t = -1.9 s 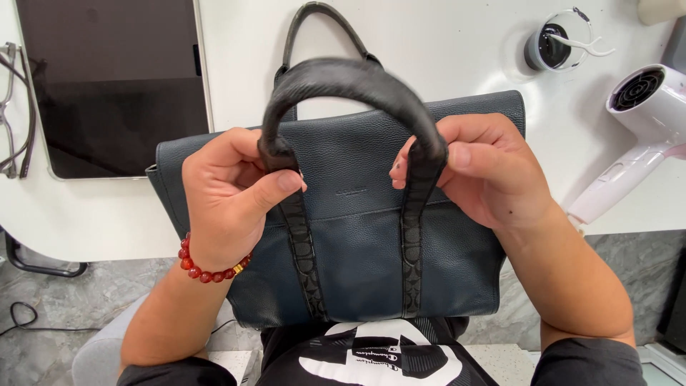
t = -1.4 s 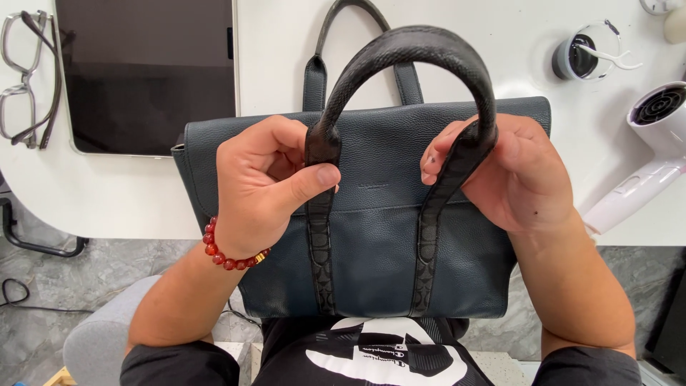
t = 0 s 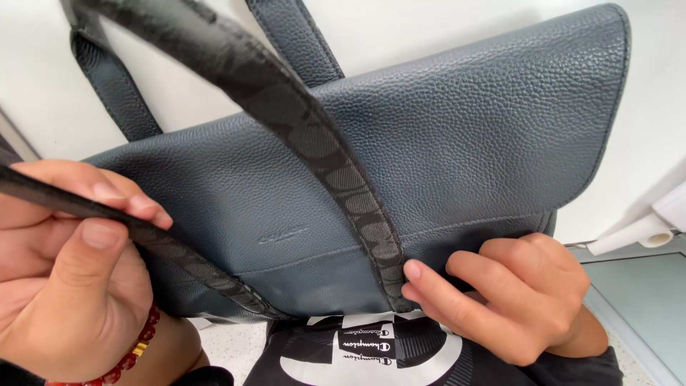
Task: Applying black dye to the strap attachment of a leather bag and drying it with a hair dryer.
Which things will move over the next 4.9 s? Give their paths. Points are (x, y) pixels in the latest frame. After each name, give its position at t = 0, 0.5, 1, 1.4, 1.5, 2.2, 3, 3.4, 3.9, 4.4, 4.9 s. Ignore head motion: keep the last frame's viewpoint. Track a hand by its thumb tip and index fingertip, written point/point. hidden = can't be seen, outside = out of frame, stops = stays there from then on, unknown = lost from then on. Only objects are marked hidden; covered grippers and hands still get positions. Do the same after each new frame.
dark blue leather bag: (364, 188) (380, 178) (396, 173) (398, 166) (398, 166) (399, 164) (336, 204) (328, 218) (328, 220) (343, 228) (343, 228)
white plastic dye applicator: (0, 0) (0, 0) (0, 0) (0, 0) (0, 0) (0, 0) (0, 0) (0, 0) outside outside (599, 49)
left hand: (122, 353)/(106, 338) (184, 356)/(165, 348) unknown
right hand: (412, 275)/(413, 265) (428, 282)/(424, 257) (439, 281)/(432, 258) (458, 277)/(425, 249) (457, 276)/(424, 247) (452, 283)/(439, 257) outside outside outside outside outside

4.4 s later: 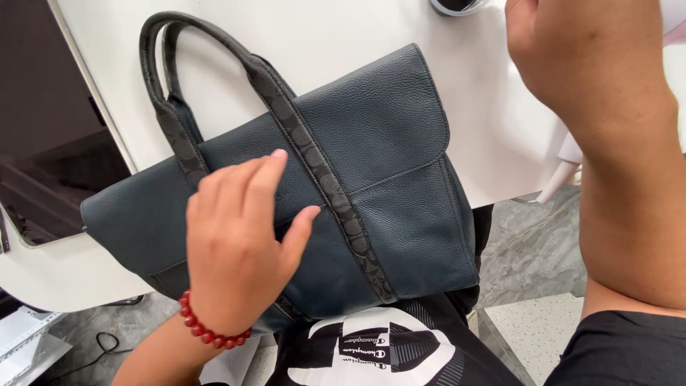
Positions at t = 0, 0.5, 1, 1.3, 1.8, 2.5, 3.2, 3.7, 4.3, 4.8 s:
dark blue leather bag: (305, 193) (305, 193) (324, 164) (352, 158) (355, 153) (361, 160) (360, 165) (365, 159) stops
white plastic dye applicator: (478, 26) (472, 65) (467, 102) (436, 210) (411, 219) (406, 215) (411, 238) (407, 223) stops
left hand: (309, 210)/(276, 152) (320, 199)/(281, 133) (325, 188)/(266, 109) (335, 191)/(281, 108) (342, 194)/(304, 132) (349, 199)/(301, 139) (346, 204)/(303, 143) (351, 199)/(305, 127) stops
right hand: outside/(549, 11) (554, 7)/(552, 42) (508, 114)/(510, 92) (450, 233)/(456, 203) (422, 224)/(434, 213) (413, 219)/(425, 211) (416, 243)/(426, 231) (415, 229)/(426, 216) (414, 236)/(426, 220) (418, 236)/(428, 220)

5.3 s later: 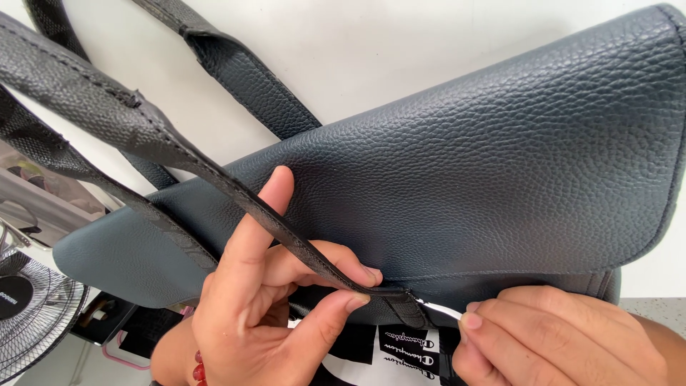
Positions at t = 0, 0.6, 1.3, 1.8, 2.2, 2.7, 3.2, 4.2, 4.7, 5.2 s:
dark blue leather bag: (386, 202) (388, 199) (386, 201) (381, 199) (381, 197) (385, 200) (392, 203) (392, 202) (395, 200) (400, 200)
white plastic dye applicator: (442, 310) (440, 307) (447, 319) (451, 329) (475, 332) (449, 313) stops
left hand: (351, 289)/(268, 169) (353, 289)/(271, 169) (352, 291)/(267, 173) (351, 290)/(271, 172) (350, 293)/(276, 181) (354, 297)/(281, 194) (356, 301)/(282, 194) (354, 299)/(282, 191) (356, 296)/(279, 188) (357, 293)/(271, 176)
right hand: (453, 323)/(474, 318) (455, 325)/(472, 314) (455, 338)/(475, 328) (459, 332)/(470, 345) (492, 354)/(493, 344) (465, 336)/(475, 325) (466, 338)/(473, 330) (467, 339)/(477, 332) (462, 339)/(475, 334) (468, 338)/(482, 328)

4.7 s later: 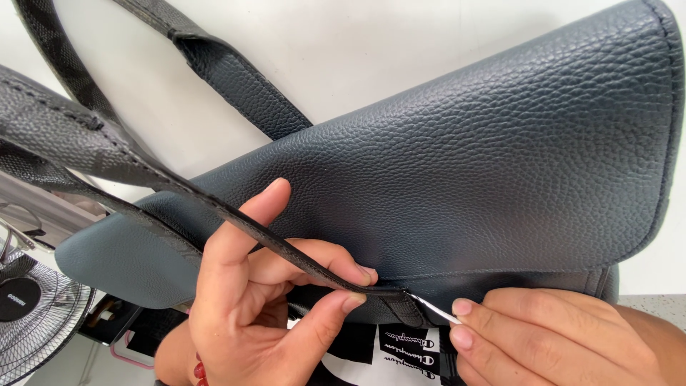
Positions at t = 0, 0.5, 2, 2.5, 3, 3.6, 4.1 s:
white plastic dye applicator: (437, 310) (439, 309) (438, 314) (451, 315) (439, 320) stops
left hand: (347, 292)/(269, 187) (348, 289)/(262, 174) (350, 292)/(258, 172) (349, 294)/(244, 169) (349, 287)/(233, 169) (351, 294)/(238, 171) (354, 295)/(241, 170)
right hand: (454, 334)/(465, 328) (460, 333)/(473, 322) (463, 347)/(472, 327) (473, 342)/(482, 329) (457, 351)/(474, 346) (453, 350)/(467, 343) (453, 355)/(465, 346)

